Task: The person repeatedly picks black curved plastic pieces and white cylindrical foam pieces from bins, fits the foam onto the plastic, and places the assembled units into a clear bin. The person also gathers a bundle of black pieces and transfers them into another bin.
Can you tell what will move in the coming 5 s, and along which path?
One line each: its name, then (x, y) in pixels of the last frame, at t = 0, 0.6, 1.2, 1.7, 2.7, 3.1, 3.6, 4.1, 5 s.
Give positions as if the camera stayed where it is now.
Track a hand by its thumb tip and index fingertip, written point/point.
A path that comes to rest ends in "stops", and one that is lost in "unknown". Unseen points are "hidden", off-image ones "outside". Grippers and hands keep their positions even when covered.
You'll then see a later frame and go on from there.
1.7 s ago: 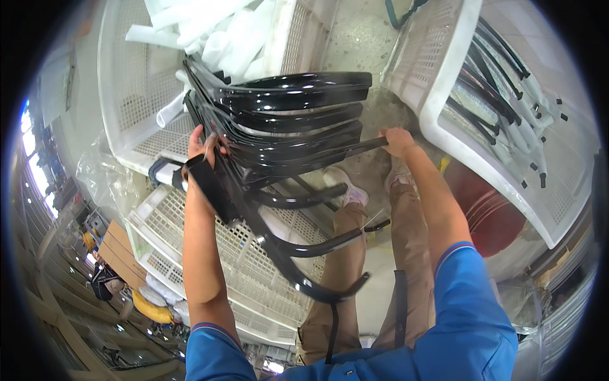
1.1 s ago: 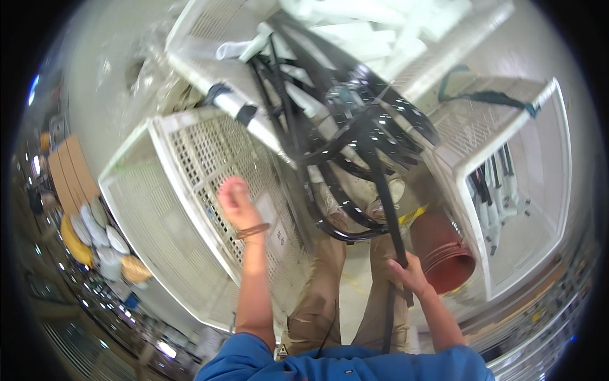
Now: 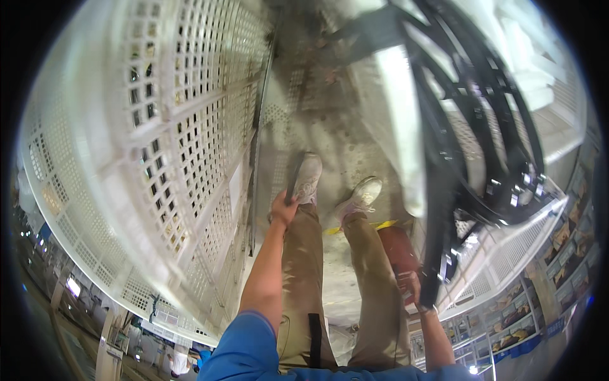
black curved tube: (293, 181) (246, 322) hidden hidden outside (406, 374) (411, 331) (414, 330) outside
black curved tube: (430, 262) (442, 248) (560, 283) hidden hidden hidden hidden hidden hidden
black foam grip: hidden hidden hidden hidden hidden hidden (369, 247) (385, 270) outside
left hand: (293, 197)/(291, 193) (275, 323)/(274, 317) unknown
right hand: (410, 276)/(413, 274) (422, 349)/(424, 348) (539, 322)/(588, 244) outside outside (398, 352)/(411, 349) (364, 251)/(367, 243) (379, 281)/(383, 273) outside

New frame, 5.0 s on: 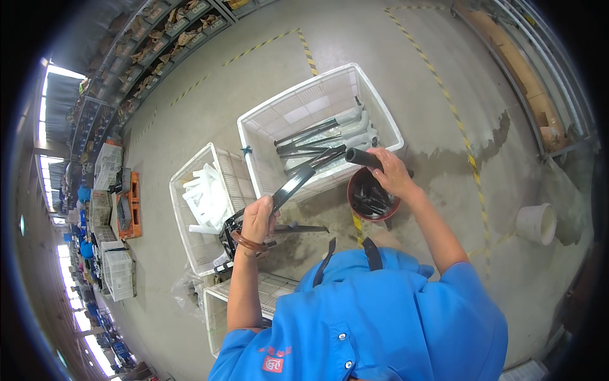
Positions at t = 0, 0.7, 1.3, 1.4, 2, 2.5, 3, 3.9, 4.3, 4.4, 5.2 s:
black curved tube: (284, 194) (294, 213) (331, 230) (332, 231) (268, 262) (268, 273) (270, 300) (216, 284) (214, 276) (208, 275) (192, 273)
black foam grip: (366, 158) (363, 165) (362, 208) (351, 221) (317, 165) (274, 165) (246, 233) (209, 268) (219, 268) (210, 267) (174, 256)
white foam sleeve: hidden hidden hidden hidden hidden hidden hidden hidden (254, 190) (245, 192) (217, 206)
left hand: (266, 196)/(275, 214) (275, 216)/(276, 232) (325, 227)/(320, 237) (332, 220)/(325, 231) (276, 286)/(280, 269) (281, 282)/(284, 287) (277, 294)/(281, 299) (215, 289)/(224, 283) (215, 286)/(225, 277) (209, 284)/(218, 275) (187, 277)/(196, 272)
right hand: (375, 169)/(369, 152) (361, 175)/(342, 161) (365, 223)/(362, 216) (357, 229)/(352, 215) (310, 187)/(308, 173) (281, 181)/(278, 166) (263, 274)/(259, 274) (213, 201)/(207, 197) (226, 194)/(231, 186) (216, 195)/(219, 189) (185, 199)/(188, 200)

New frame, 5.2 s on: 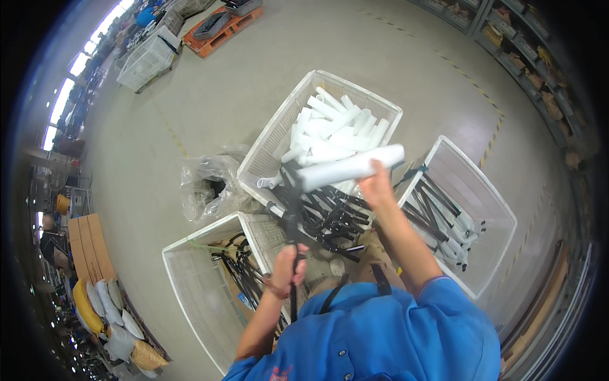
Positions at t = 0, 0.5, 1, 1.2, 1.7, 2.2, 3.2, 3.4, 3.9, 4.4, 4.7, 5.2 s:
black curved tube: (293, 238) (303, 255) (355, 265) (356, 273) (394, 249) (478, 258) (427, 222) stops
black curved tube: hidden hidden hidden hidden hidden hidden (308, 214) (308, 219) (333, 213) outside (431, 291) (390, 291)
black foam grip: (292, 195) (297, 244) (364, 289) hidden hidden hidden hidden hidden hidden hidden hidden hidden
white foam sleeve: (350, 168) (357, 175) (389, 211) (400, 218) (461, 219) (517, 313) (460, 242) stops
left hand: (290, 246)/(305, 250) (310, 302)/(308, 301) (365, 319)/(359, 313) (374, 324)/(370, 317) (423, 288)/(421, 267) (350, 230)/(348, 229) (322, 319)/(321, 318) (308, 341)/(310, 341) (292, 296)/(284, 288) outside (429, 301)/(429, 297) (391, 285)/(386, 290)
right hand: (376, 159)/(367, 154) (389, 207)/(386, 184) (412, 246)/(406, 230) (395, 261)/(392, 261) (433, 268)/(432, 263) (518, 287)/(517, 283) (321, 238)/(320, 228) (323, 238)/(326, 228) (375, 220)/(372, 211) outside (463, 323)/(467, 316) (406, 283)/(403, 285)

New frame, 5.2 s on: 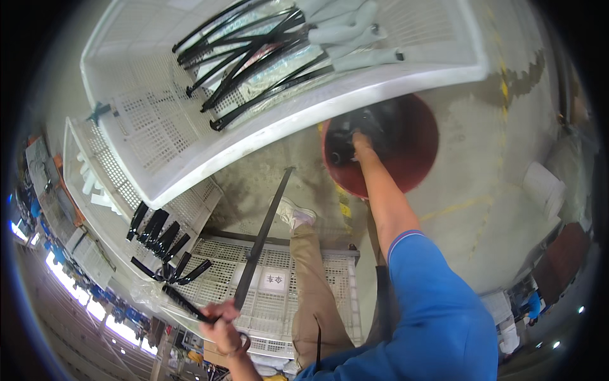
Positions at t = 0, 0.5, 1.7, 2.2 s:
black curved tube: (243, 289) (237, 290) outside outside
black foam grip: (360, 133) (369, 150) hidden hidden
left hand: (211, 309)/(219, 316) (206, 314)/(220, 310) outside outside

